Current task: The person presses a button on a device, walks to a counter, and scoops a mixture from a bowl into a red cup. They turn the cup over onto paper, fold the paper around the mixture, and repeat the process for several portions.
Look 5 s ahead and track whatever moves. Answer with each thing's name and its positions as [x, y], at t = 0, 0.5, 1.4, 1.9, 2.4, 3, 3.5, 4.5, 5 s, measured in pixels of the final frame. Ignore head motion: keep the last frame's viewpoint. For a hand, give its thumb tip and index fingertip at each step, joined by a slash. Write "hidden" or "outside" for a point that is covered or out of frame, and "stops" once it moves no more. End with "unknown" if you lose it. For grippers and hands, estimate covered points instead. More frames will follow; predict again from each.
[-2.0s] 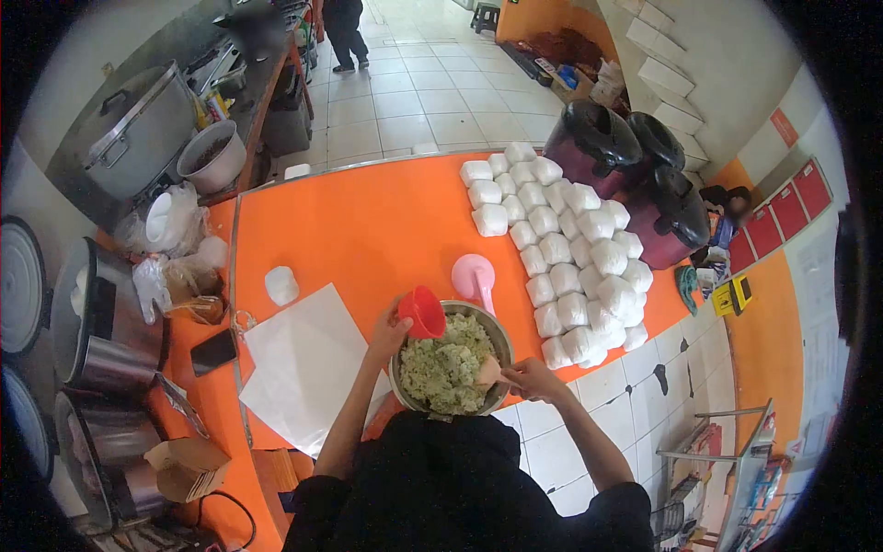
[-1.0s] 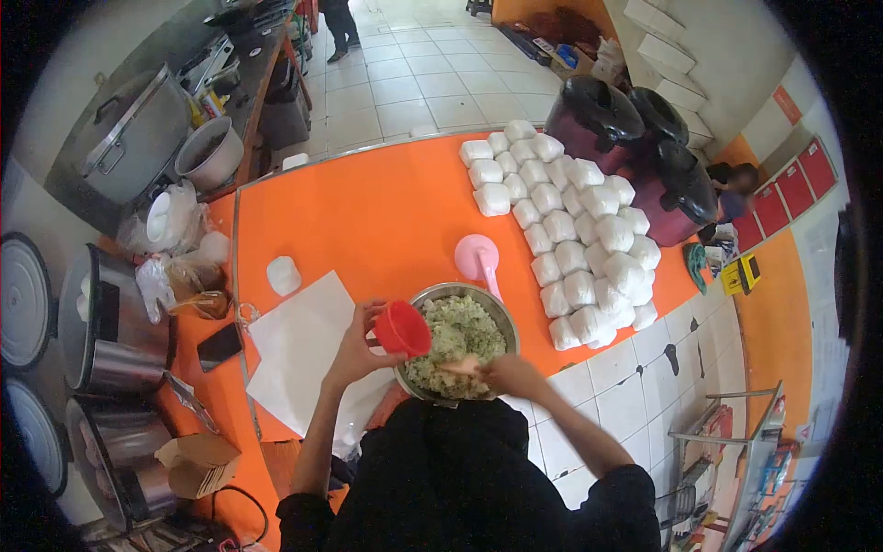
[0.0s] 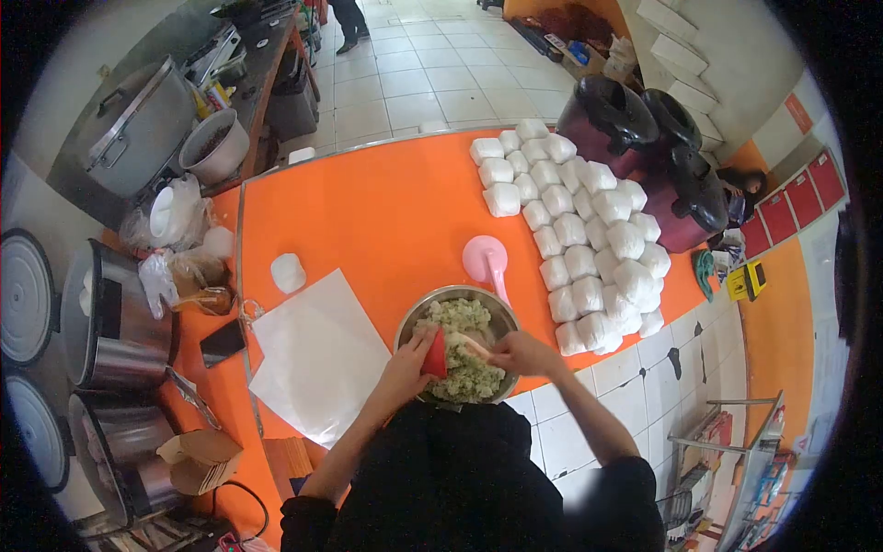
red plastic cup: [433, 353] [432, 357] [428, 357] [425, 355] [434, 355] [429, 349] [427, 337] [396, 358] [320, 345]
peach rice paddle: [473, 346] [499, 367] [459, 368] [468, 364] [497, 366] [498, 365] [506, 355] [380, 434] [279, 462]
molded green rice portion: hidden hidden [438, 359] [448, 359] [461, 359] [458, 359] [449, 349] [342, 415] hidden
left hand: [434, 378]/[434, 325] [435, 383]/[439, 330] [443, 382]/[417, 333] [457, 377]/[424, 330] [459, 379]/[433, 328] [454, 381]/[429, 325] [451, 362]/[408, 318] [421, 389]/[359, 353] [337, 425]/[317, 405]
right hand: [491, 361]/[495, 362] [509, 392]/[502, 384] [478, 400]/[471, 379] [487, 406]/[474, 374] [504, 395]/[492, 377] [511, 390]/[497, 371] [497, 384]/[490, 364] [445, 373]/[438, 357] [306, 365]/[300, 341]

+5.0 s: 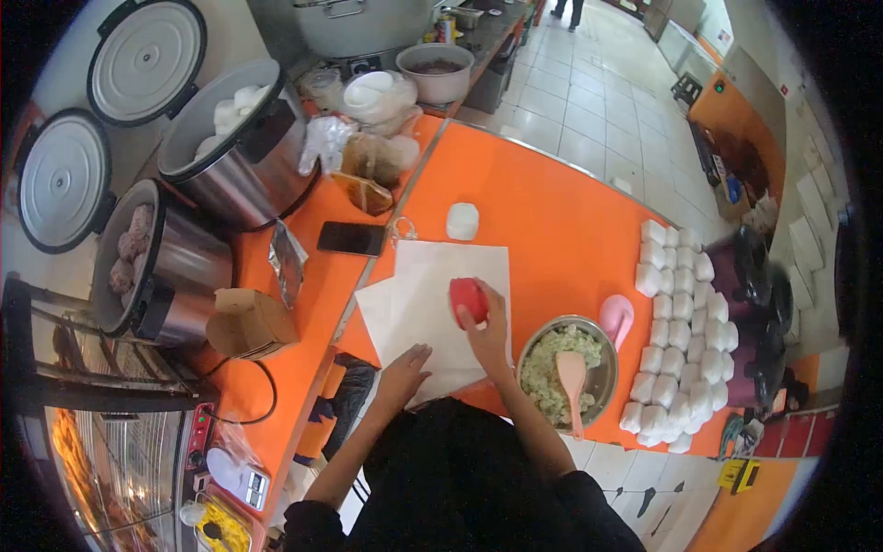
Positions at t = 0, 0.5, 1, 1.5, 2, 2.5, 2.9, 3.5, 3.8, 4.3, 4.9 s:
red plastic cup: [468, 301] [454, 297] [458, 300] [577, 371] [568, 371] stops
white wrapping paper sheet: [448, 306] [448, 306] [447, 313] [450, 309] [435, 330] [440, 331] [439, 330] [443, 329] [443, 328] [447, 325] [448, 323]
left hand: [432, 377]/[427, 349] [419, 369]/[422, 355] [424, 370]/[425, 367] [428, 355]/[431, 350] [377, 360]/[381, 352] [405, 296]/[399, 299] [402, 307]/[399, 299] [430, 346]/[451, 326] stops
right hand: [465, 311]/[472, 287] [439, 312]/[442, 281] [447, 315]/[456, 281] [513, 371]/[533, 332] [469, 376]/[464, 370] [487, 331]/[486, 342] [482, 339]/[491, 339] [489, 356]/[507, 348] [488, 355]/[503, 347] [490, 307]/[509, 288] [499, 314]/[498, 293]

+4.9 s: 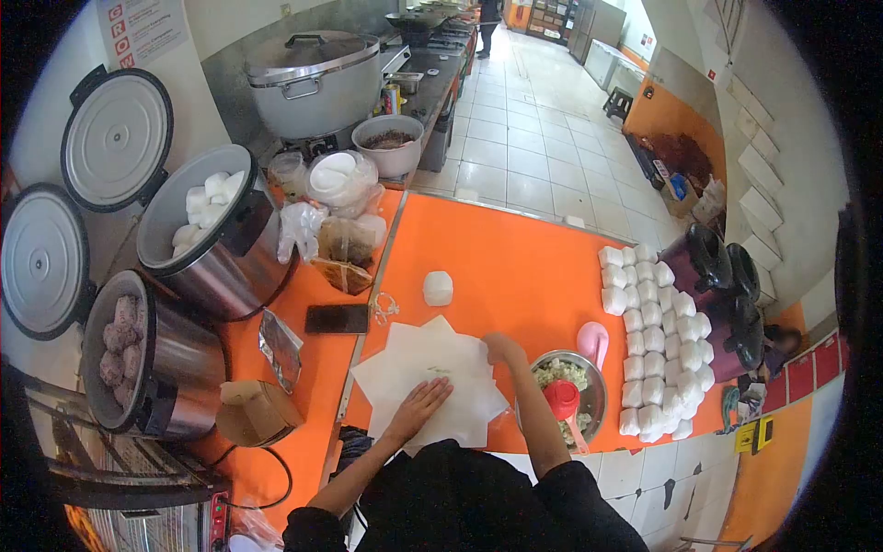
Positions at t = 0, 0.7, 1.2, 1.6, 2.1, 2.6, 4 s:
white wrapping paper sheet: [441, 382] [437, 377] [428, 382] [424, 392] [438, 384] [432, 396] [438, 424]
left hand: [434, 407]/[450, 386] [439, 409]/[449, 385] [403, 381]/[408, 373] [377, 371]/[382, 366] [432, 385]/[437, 367] [411, 394]/[407, 388] [414, 427]/[423, 417]
right hand: [485, 365]/[480, 346] [449, 352]/[451, 349] [445, 397]/[442, 390] [446, 405]/[438, 392] [454, 386]/[454, 368] [457, 402]/[456, 396] [460, 420]/[458, 415]

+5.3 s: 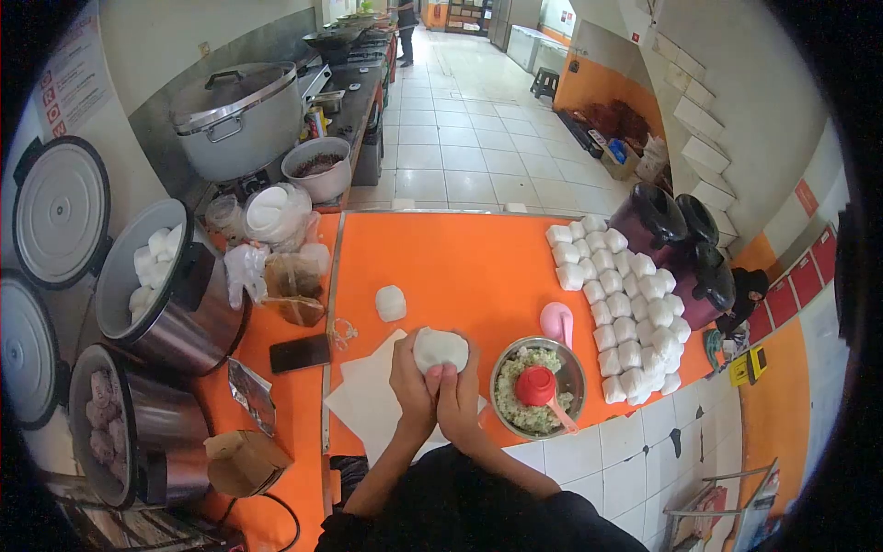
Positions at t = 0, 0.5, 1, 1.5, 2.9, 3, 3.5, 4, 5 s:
red plastic cup: [537, 385] [537, 385] [537, 385] [537, 385] [527, 335] [527, 335] [517, 346] [545, 333] [542, 335]
peach rice paddle: [559, 411] [559, 411] [559, 411] [559, 411] [540, 432] [537, 429] [554, 406] [552, 416] [549, 425]
white wrapping paper sheet: [440, 351] [436, 316] [434, 305] stops
left hand: [435, 358]/[416, 331] [426, 314]/[424, 313] [433, 292]/[420, 294] [452, 310]/[441, 285] [531, 331]/[525, 316] [532, 333]/[526, 316] [525, 346]/[516, 327] [545, 325]/[542, 317] [547, 326]/[548, 317]
right hand: [446, 366]/[455, 336] [442, 313]/[451, 303] [420, 414]/[420, 385] [415, 410]/[419, 376] [554, 449]/[553, 446] [549, 446]/[547, 442] [577, 426]/[565, 430] [562, 430]/[560, 429] [555, 437]/[554, 439]

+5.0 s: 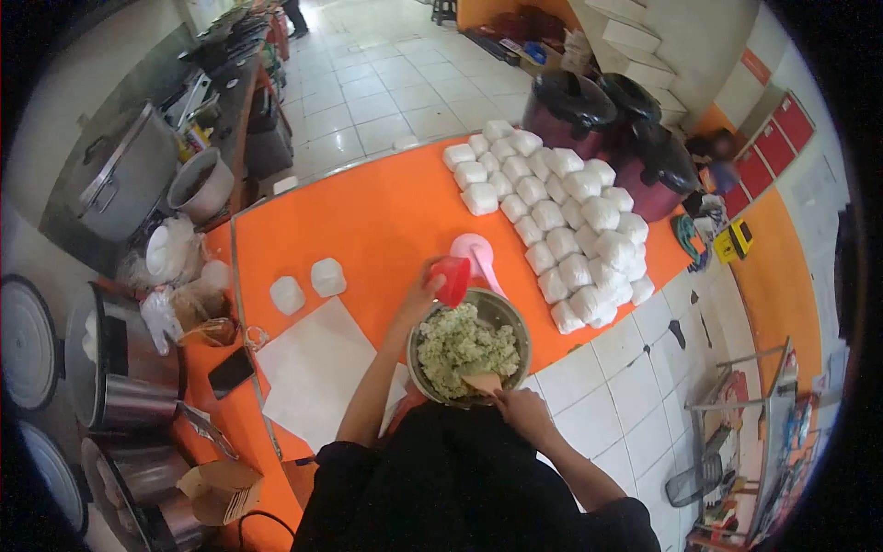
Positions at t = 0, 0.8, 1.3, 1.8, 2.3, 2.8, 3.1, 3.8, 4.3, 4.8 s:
red plastic cup: [448, 282] [433, 290] [429, 285] [419, 291] [423, 293] [421, 293] [418, 292] [411, 300] [396, 296] [455, 343]
peach rice paddle: [486, 384] [498, 335] [467, 371] [523, 355] [487, 330] [463, 360] [480, 347] [456, 354] [496, 347] [503, 337]
left hand: [441, 273]/[445, 259] [426, 286]/[427, 271] [421, 284]/[422, 264] [403, 286]/[410, 271] [405, 288]/[414, 275] [403, 288]/[408, 277] [398, 288]/[408, 278] [394, 298]/[395, 281] [380, 298]/[383, 282] [448, 347]/[451, 316]
right hand: [493, 397]/[497, 398] [516, 344]/[514, 362] [485, 393]/[483, 376] [536, 369]/[546, 370] [495, 326]/[502, 339] [483, 382]/[476, 369] [513, 356]/[510, 350] [465, 352]/[468, 357] [504, 340]/[506, 351] [523, 341]/[532, 338]

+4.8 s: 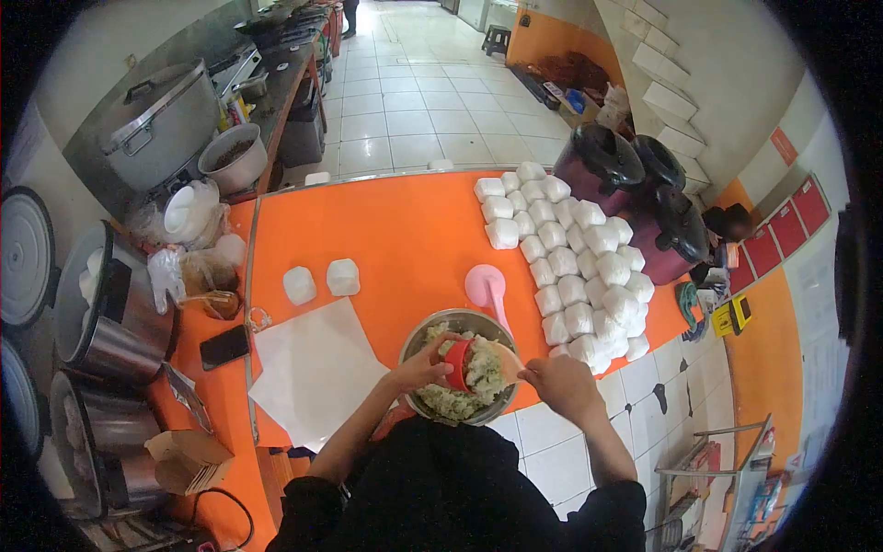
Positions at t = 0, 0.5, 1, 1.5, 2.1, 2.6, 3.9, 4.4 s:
red plastic cup: [458, 364] [459, 347] [458, 353] [434, 342] [411, 322] [408, 319] [461, 348] [460, 348]
peach rice paddle: [508, 366] [470, 370] [493, 358] [498, 356] [470, 370] [445, 375] [520, 347] [520, 338]
left hand: [453, 366]/[460, 338] [459, 377]/[450, 334] [458, 386]/[445, 333] [430, 368]/[418, 317] [398, 336]/[391, 307] [392, 337]/[395, 302] [456, 381]/[449, 318] [462, 387]/[448, 318]
right hand: [526, 372]/[534, 371] [498, 417]/[491, 390] [499, 398]/[494, 389] [527, 399]/[515, 386] [485, 376]/[489, 384] [465, 380]/[462, 391] [535, 394]/[529, 383] [534, 383]/[523, 386]

